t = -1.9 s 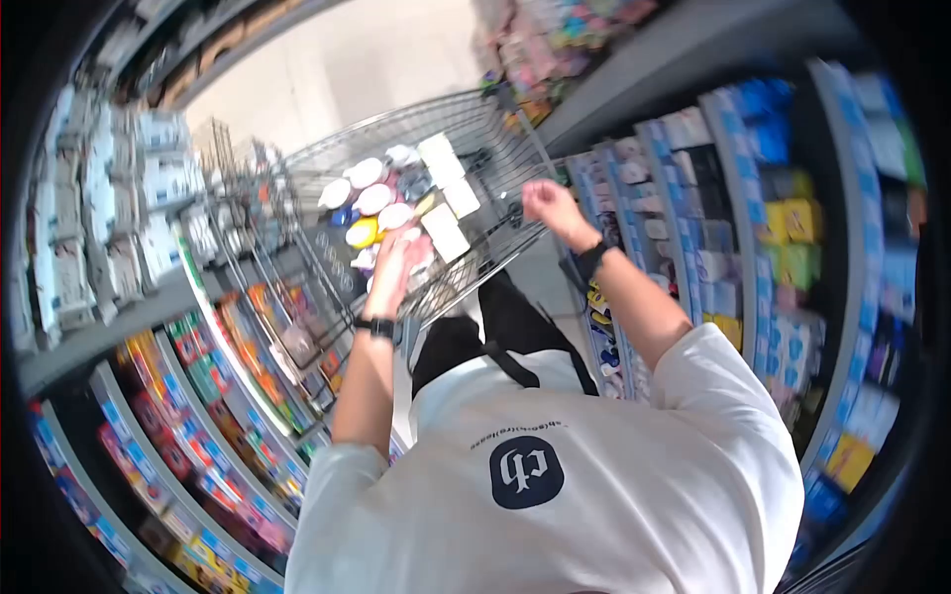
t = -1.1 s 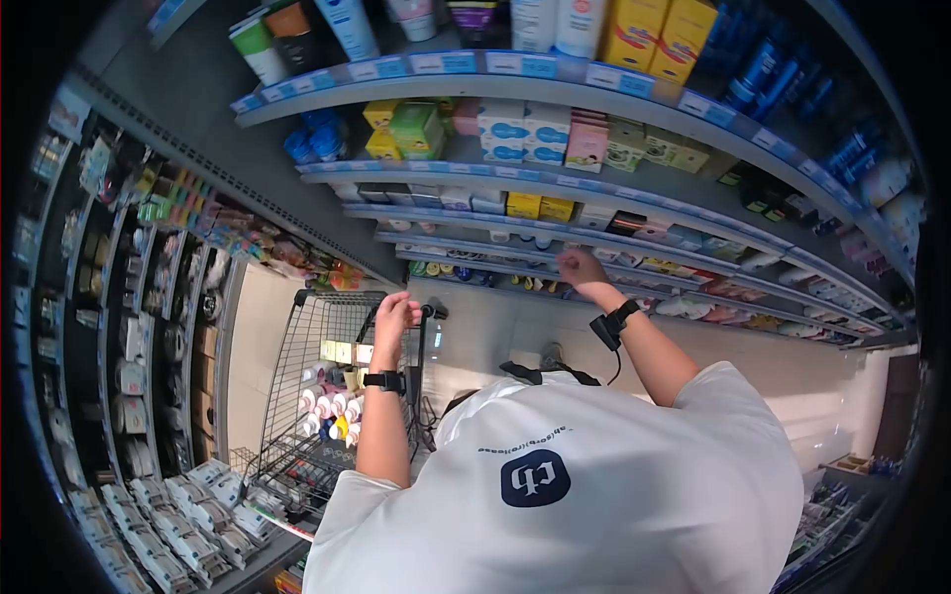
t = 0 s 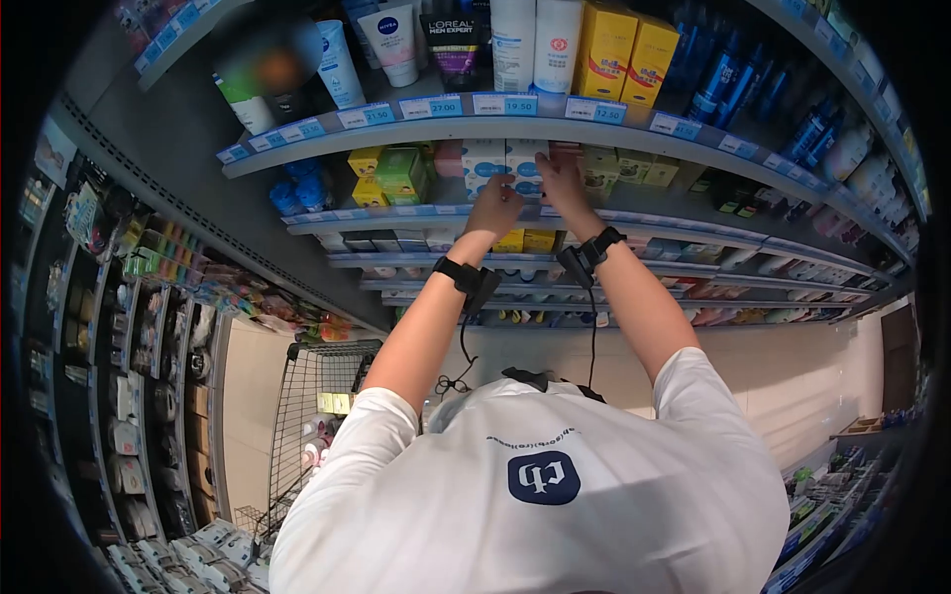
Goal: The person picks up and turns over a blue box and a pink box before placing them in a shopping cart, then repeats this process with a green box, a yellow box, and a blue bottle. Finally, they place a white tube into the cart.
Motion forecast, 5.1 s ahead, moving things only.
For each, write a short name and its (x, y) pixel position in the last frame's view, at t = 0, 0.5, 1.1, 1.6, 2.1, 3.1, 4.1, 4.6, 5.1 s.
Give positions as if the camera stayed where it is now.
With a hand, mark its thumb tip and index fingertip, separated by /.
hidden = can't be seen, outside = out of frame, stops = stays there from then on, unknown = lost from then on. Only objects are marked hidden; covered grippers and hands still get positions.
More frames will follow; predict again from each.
blue and white cream box: (526, 159) (527, 163) (537, 163) (538, 223) (528, 225) (521, 232) (520, 236) (500, 243) (481, 254)
pink cream box: (566, 160) (566, 160) (566, 160) (566, 160) (566, 160) (566, 160) (598, 203) (580, 232) (566, 236)
left hand: (518, 197)/(510, 181) (504, 196)/(506, 191) (527, 172)/(516, 180) (526, 226)/(519, 213) (523, 233)/(506, 216) (503, 221)/(510, 224) (499, 233)/(503, 224) (479, 247)/(484, 230) (459, 254)/(461, 242)
right hand: (535, 157)/(541, 159) (537, 153)/(538, 152) (552, 170)/(556, 167) (560, 228)/(552, 216) (539, 244)/(544, 215) (562, 227)/(551, 220) (603, 191)/(596, 185) (585, 223)/(560, 213) (577, 212)/(532, 220)

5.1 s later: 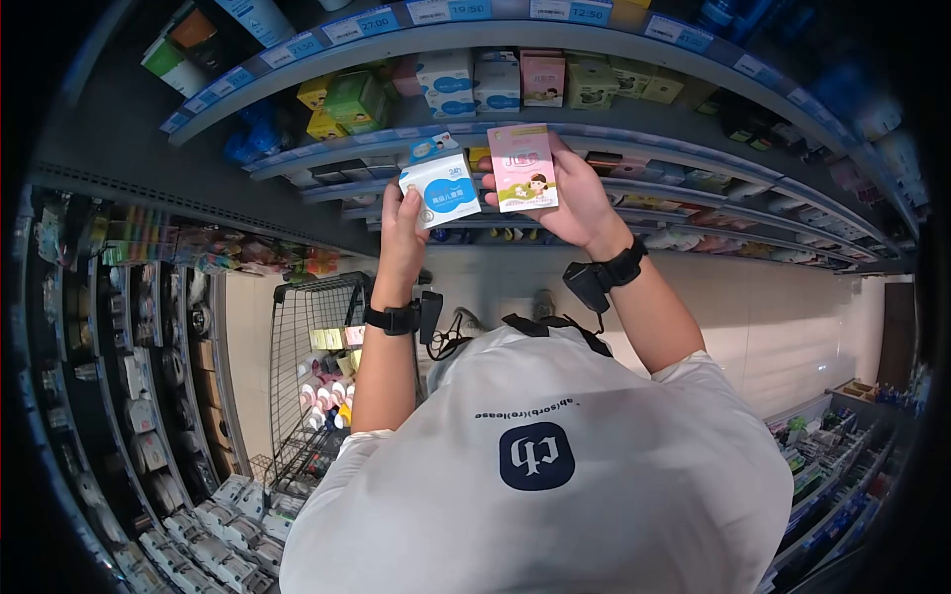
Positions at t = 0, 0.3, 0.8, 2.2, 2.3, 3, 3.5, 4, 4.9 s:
blue and white cream box: (440, 184) (405, 221) (287, 347) (219, 405) (219, 405) (227, 417) (234, 419) (221, 410) (226, 407)
pink cream box: (523, 168) (462, 190) (277, 334) (196, 389) (195, 388) (199, 391) (202, 380) (186, 378) (193, 377)
left hand: (410, 187)/(417, 171) (377, 229)/(387, 215) (271, 366)/(280, 349) (223, 413)/(213, 406) (217, 415)/(217, 404) (212, 430)/(227, 409) (220, 428)/(233, 417) (208, 419)/(220, 410) (212, 416)/(224, 406)
right hand: (553, 131)/(496, 142) (477, 152)/(437, 174) (288, 279)/(282, 306) (205, 366)/(204, 368) (204, 365)/(202, 367) (199, 359)/(204, 380) (209, 363)/(212, 380) (185, 352)/(198, 387) (190, 347)/(198, 374)

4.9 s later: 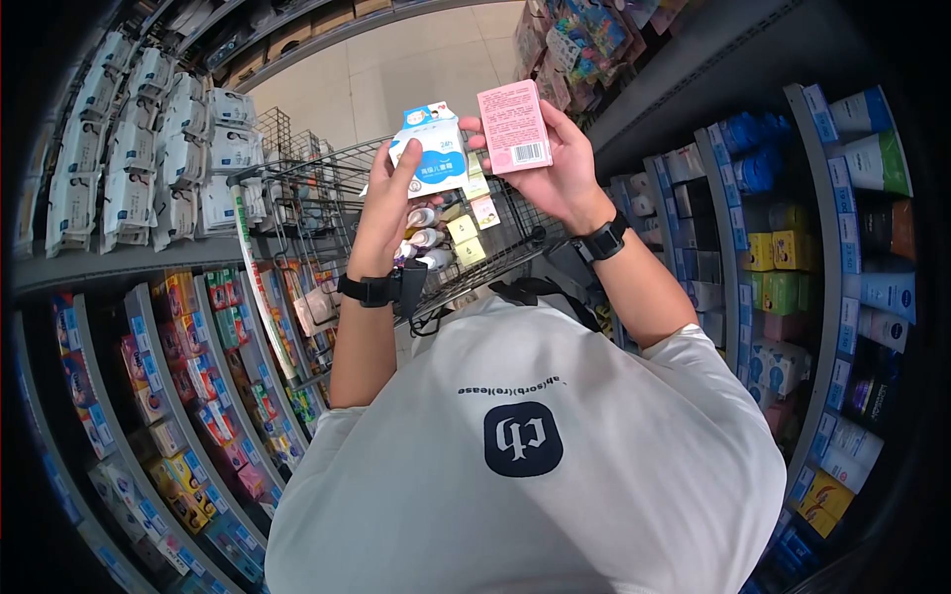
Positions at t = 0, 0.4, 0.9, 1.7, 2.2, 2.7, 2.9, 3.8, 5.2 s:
blue and white cream box: (431, 154) (423, 153) (424, 153) (424, 153) (427, 154) (429, 157) (429, 157) (429, 153) (443, 180)
pink cream box: (514, 126) (512, 127) (505, 127) (523, 103) (549, 108) (555, 125) (554, 124) (514, 125) (489, 210)
left hand: (412, 139)/(420, 139) (404, 137)/(417, 138) (406, 137)/(416, 140) (404, 135)/(415, 138) (407, 138)/(421, 143) (411, 140)/(424, 143) (412, 140)/(425, 144) (416, 138)/(420, 145) (434, 175)/(433, 177)
right hand: (546, 98)/(486, 103) (548, 94)/(482, 96) (525, 100)/(492, 105) (540, 104)/(518, 97) (545, 107)/(541, 87) (568, 92)/(537, 103) (566, 93)/(534, 104) (510, 138)/(511, 106) (485, 213)/(501, 204)

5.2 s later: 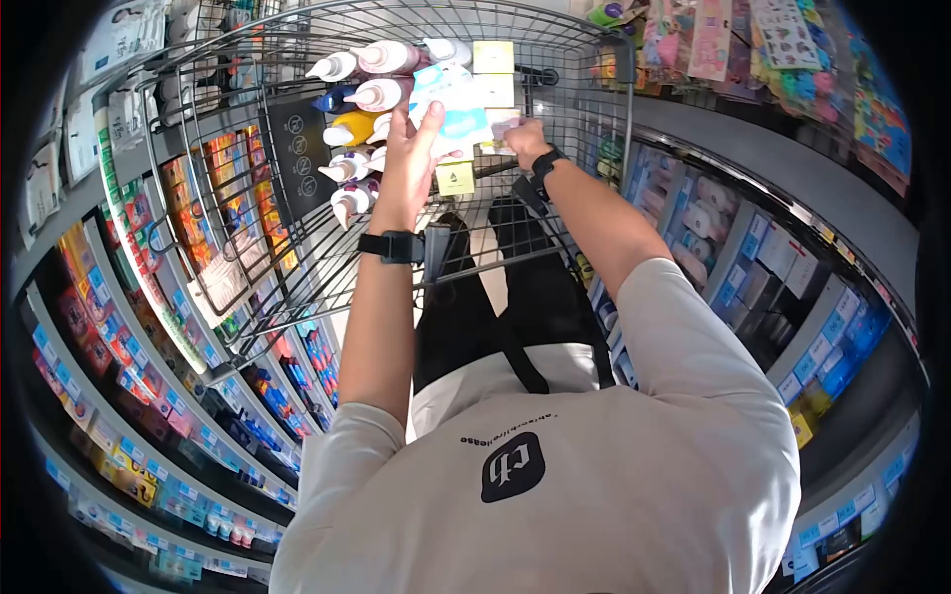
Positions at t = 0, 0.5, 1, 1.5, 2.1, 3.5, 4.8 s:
blue and white cream box: (450, 108) (435, 132) (449, 237) (499, 482) outside outside outside
pink cream box: (504, 128) (497, 124) hidden hidden (496, 224) stops
left hand: (433, 101)/(433, 90) (402, 121)/(421, 123) (344, 266)/(383, 158) (329, 510)/(445, 385) outside outside outside
right hand: (497, 133)/(523, 125) (496, 105)/(507, 105) (535, 264)/(512, 143) (606, 576)/(707, 374) outside unknown

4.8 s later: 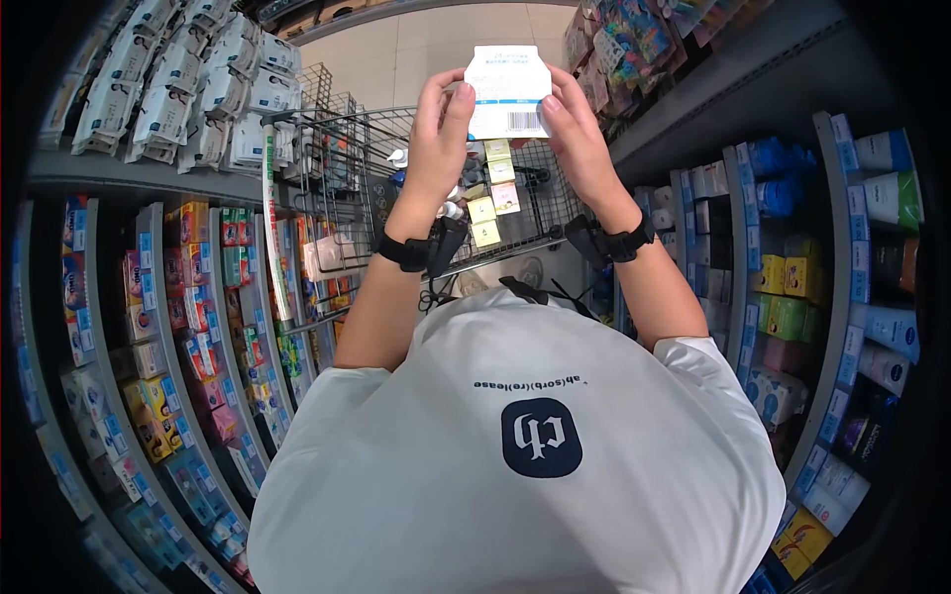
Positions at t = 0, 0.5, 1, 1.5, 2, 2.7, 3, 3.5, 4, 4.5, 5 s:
blue and white cream box: (507, 95) (503, 100) (492, 116) (494, 118) (480, 120) (496, 134) (494, 136) (504, 120) (498, 136) (491, 181) (491, 185)
left hand: (467, 86)/(469, 73) (480, 98)/(459, 82) (454, 92)/(487, 99) (459, 95)/(483, 101) (477, 99)/(472, 92) (472, 108)/(507, 139) (470, 111)/(508, 146) (496, 124)/(489, 127) (510, 209)/(499, 167) (507, 232)/(506, 232) (494, 219)/(495, 223)
right hand: (549, 98)/(530, 66) (519, 113)/(525, 84) (516, 124)/(515, 86) (523, 118)/(518, 85) (516, 118)/(526, 79) (533, 105)/(517, 108) (531, 110)/(514, 116) (533, 107)/(516, 113) (510, 176)/(514, 178) (513, 229)/(521, 223) (521, 223)/(532, 200)

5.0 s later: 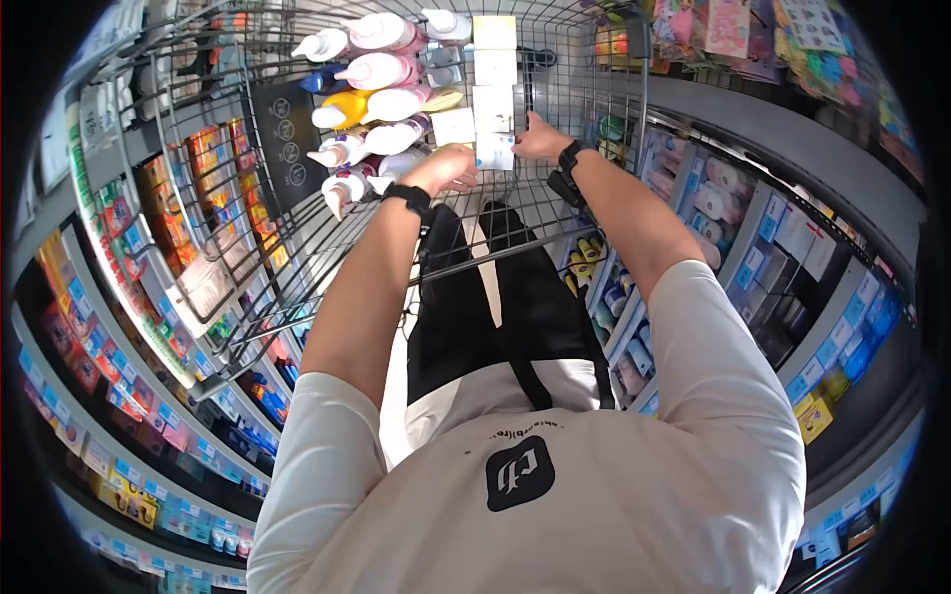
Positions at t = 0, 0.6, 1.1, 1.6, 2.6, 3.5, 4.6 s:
blue and white cream box: (744, 488) (744, 488) (744, 488) (744, 488) (744, 488) (698, 551) (705, 588)
wire shopping cart: (364, 141) (332, 145) (308, 130) (338, 87) (511, 129) stops
left hand: (476, 159)/(475, 158) (362, 315)/(346, 278) (385, 277)/(360, 263) (406, 226)/(366, 223) (704, 457)/(711, 441) (698, 559)/(728, 535) outside/(731, 571)
right hand: (514, 150)/(534, 112) (514, 259)/(518, 238) (539, 188)/(531, 172) (594, 344)/(598, 325) (695, 515)/(712, 515) (685, 566)/(707, 540) outside/(707, 580)

